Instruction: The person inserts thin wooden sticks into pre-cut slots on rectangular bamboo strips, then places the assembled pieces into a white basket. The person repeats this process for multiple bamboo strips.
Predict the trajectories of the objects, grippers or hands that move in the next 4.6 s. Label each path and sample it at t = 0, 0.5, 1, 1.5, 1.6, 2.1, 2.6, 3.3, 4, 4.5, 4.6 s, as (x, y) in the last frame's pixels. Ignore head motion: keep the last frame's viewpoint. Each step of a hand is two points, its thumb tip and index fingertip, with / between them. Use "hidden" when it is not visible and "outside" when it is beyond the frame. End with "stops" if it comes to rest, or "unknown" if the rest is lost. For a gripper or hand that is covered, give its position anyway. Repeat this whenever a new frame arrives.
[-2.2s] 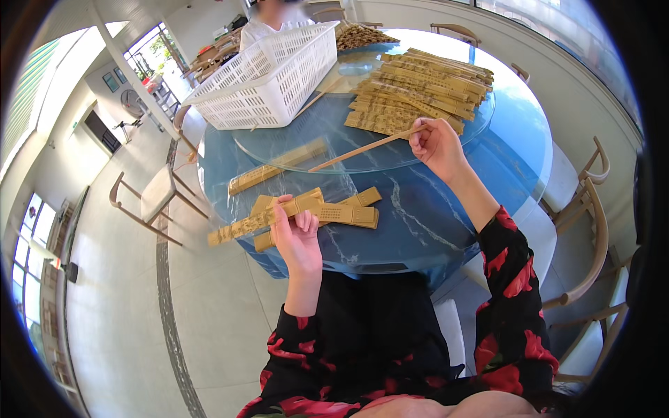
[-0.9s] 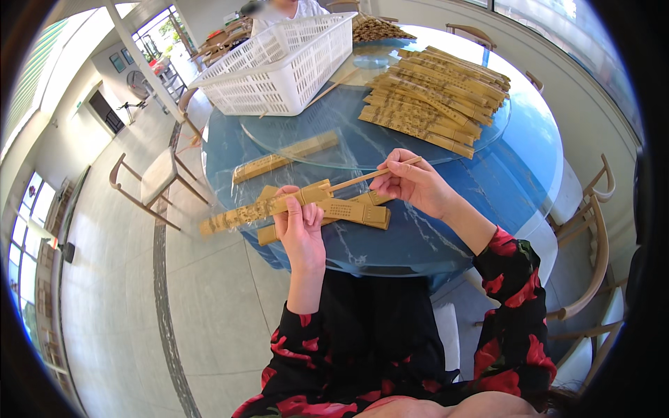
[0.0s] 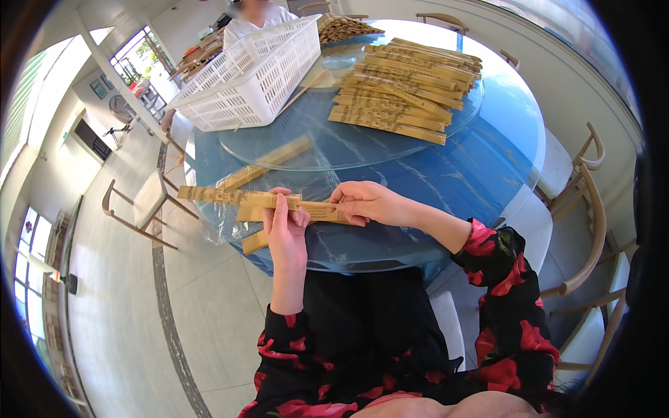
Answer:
printed tan paper chopstick sleeve: (240, 198) (263, 188) (273, 192) (286, 193) (292, 189) (295, 191) (279, 168) (403, 70) hidden hidden hidden
pair of wooden chopsticks: (308, 204) (320, 208) (329, 219) (337, 224) hidden hidden hidden hidden hidden hidden hidden
left hand: (272, 196)/(281, 191) (216, 173)/(221, 155) (239, 175)/(244, 159) (249, 173)/(256, 157) (262, 171)/(271, 157) (271, 176)/(278, 170) (317, 172)/(328, 163) (356, 187)/(363, 182) (359, 189)/(365, 186) (249, 100)/(248, 94) (224, 93)/(222, 86)
right hand: (337, 207)/(332, 207) (336, 218)/(335, 208) (343, 238)/(328, 216) (340, 238)/(340, 215) (339, 243)/(342, 220) (338, 222)/(338, 224) (340, 177)/(337, 187) (455, 79)/(449, 81) (362, 162)/(356, 159) (345, 178)/(335, 176) (342, 180)/(331, 178)

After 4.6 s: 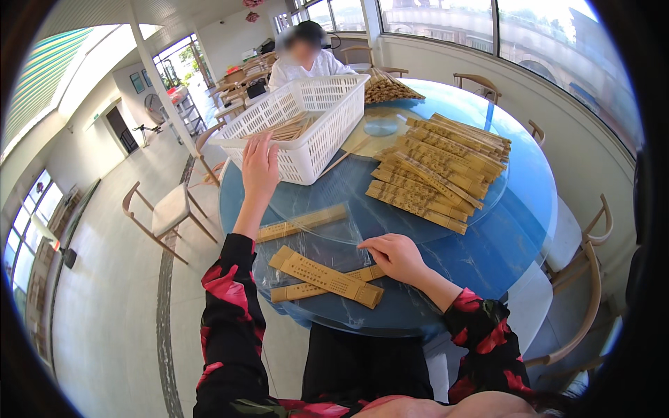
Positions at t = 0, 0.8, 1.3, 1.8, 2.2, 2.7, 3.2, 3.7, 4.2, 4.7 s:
bunch of wooden chopsticks: hidden hidden (269, 152) (271, 146) (258, 132) (331, 202) (348, 205) stops
left hand: (274, 145)/(272, 136) (263, 143)/(257, 139) (244, 168)/(241, 163) (250, 155)/(244, 149) (236, 140)/(225, 140) (297, 222)/(283, 223) (316, 216)/(313, 207) (308, 213)/(306, 211) (325, 277)/(317, 264) (336, 287)/(336, 272)
right hand: (370, 250)/(361, 247) (377, 248)/(369, 243) (380, 247)/(373, 243) (378, 247)/(371, 245) (380, 241)/(373, 239) (379, 232)/(373, 232) (381, 231)/(375, 229) (378, 230)/(372, 222) (375, 237)/(374, 231) (370, 240)/(371, 237)

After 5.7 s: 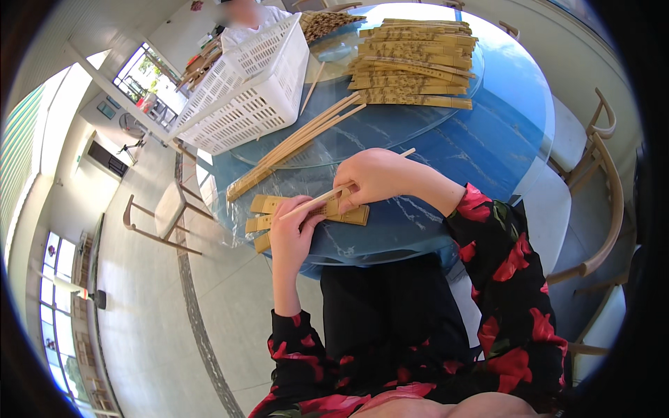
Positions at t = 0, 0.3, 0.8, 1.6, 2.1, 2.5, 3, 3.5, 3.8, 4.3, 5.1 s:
pair of wooden chopsticks: (348, 185) (354, 186) (354, 186) (354, 186) (355, 187) (355, 186) (355, 187) (348, 158) (351, 127) (343, 158) (342, 167)
printed tan paper chopstick sleeve: (310, 207) (310, 208) (311, 207) (310, 207) (311, 207) (311, 207) (311, 206) (319, 185) (324, 149) (275, 188) (306, 193)
left hand: (322, 218)/(317, 204) (321, 218)/(317, 203) (323, 217)/(316, 202) (323, 216)/(315, 203) (325, 218)/(316, 204) (323, 216)/(317, 203) (320, 213)/(316, 203) (302, 209)/(302, 201) (273, 206)/(270, 201) (295, 184)/(292, 180) (321, 190)/(325, 188)
right hand: (344, 208)/(348, 195) (354, 213)/(350, 192) (355, 210)/(355, 195) (357, 208)/(354, 197) (359, 210)/(353, 197) (357, 206)/(352, 198) (353, 212)/(354, 197) (345, 162)/(345, 161) (344, 130)/(344, 126) (334, 174)/(345, 171) (345, 184)/(351, 187)

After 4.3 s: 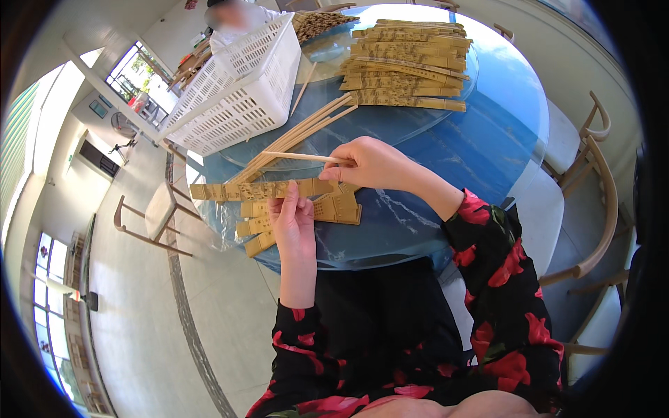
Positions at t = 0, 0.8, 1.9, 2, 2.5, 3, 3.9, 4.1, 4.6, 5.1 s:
pair of wooden chopsticks: (337, 160) (335, 170) (346, 163) (345, 166) (344, 169) (357, 163) (381, 161) (379, 161) (351, 167) (351, 168)
printed tan paper chopstick sleeve: (267, 190) (300, 195) (306, 191) (303, 190) (304, 190) (290, 189) (288, 189) (287, 189) (304, 191) (302, 189)
left hand: (287, 186)/(284, 182) (314, 193)/(318, 190) (338, 193)/(333, 169) (340, 197)/(334, 172) (338, 196)/(335, 177) (324, 190)/(314, 174) (319, 189)/(313, 173) (320, 190)/(314, 172) (343, 199)/(331, 168) (329, 190)/(329, 183)
right hand: (327, 176)/(338, 173) (337, 187)/(343, 190) (344, 179)/(347, 181) (345, 183)/(348, 185) (344, 184)/(346, 186) (361, 156)/(355, 167) (386, 156)/(382, 164) (384, 157)/(381, 165) (350, 182)/(353, 182) (352, 186)/(358, 185)

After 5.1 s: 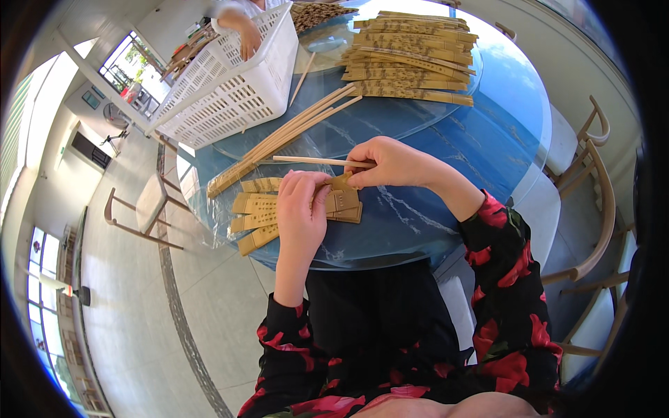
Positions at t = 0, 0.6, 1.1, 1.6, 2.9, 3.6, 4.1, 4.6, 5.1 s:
left hand: (325, 186)/(326, 179) (332, 186)/(333, 179) (342, 192)/(336, 174) (344, 194)/(336, 175) (331, 183)/(333, 180) (333, 185)/(333, 180) (346, 194)/(337, 184) (350, 197)/(342, 180) (349, 198)/(344, 179)

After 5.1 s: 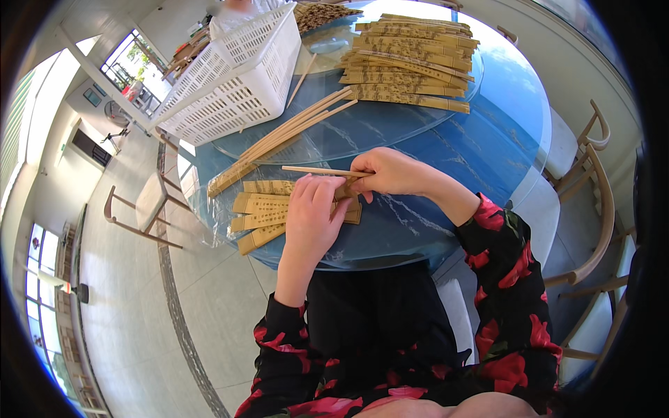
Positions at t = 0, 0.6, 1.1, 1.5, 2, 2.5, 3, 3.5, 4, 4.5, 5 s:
pair of wooden chopsticks: (355, 175) (355, 174) (355, 175) (373, 148) (400, 161) (391, 167) (385, 172) (383, 164) (384, 178) (384, 178) (381, 172)
printed tan paper chopstick sleeve: (302, 188) (302, 189) (302, 189) (304, 188) (300, 188) (294, 187) (290, 188) (286, 176) (282, 176) (290, 166) (287, 157)
left hand: (346, 200)/(341, 180) (345, 199)/(342, 179) (345, 199)/(343, 182) (342, 196)/(339, 181) (339, 194)/(333, 180) (336, 191)/(331, 182) (321, 186)/(321, 185) (310, 180)/(310, 180) (307, 176)/(305, 174) (283, 177)/(272, 170) (297, 177)/(297, 173)
right hand: (352, 189)/(356, 192) (349, 189)/(356, 188) (344, 190)/(353, 189) (374, 147)/(365, 157) (404, 158)/(396, 167) (398, 164)/(391, 171) (384, 171)/(381, 178) (361, 175)/(344, 162) (350, 187)/(318, 174) (349, 180)/(317, 169) (349, 174)/(317, 160)

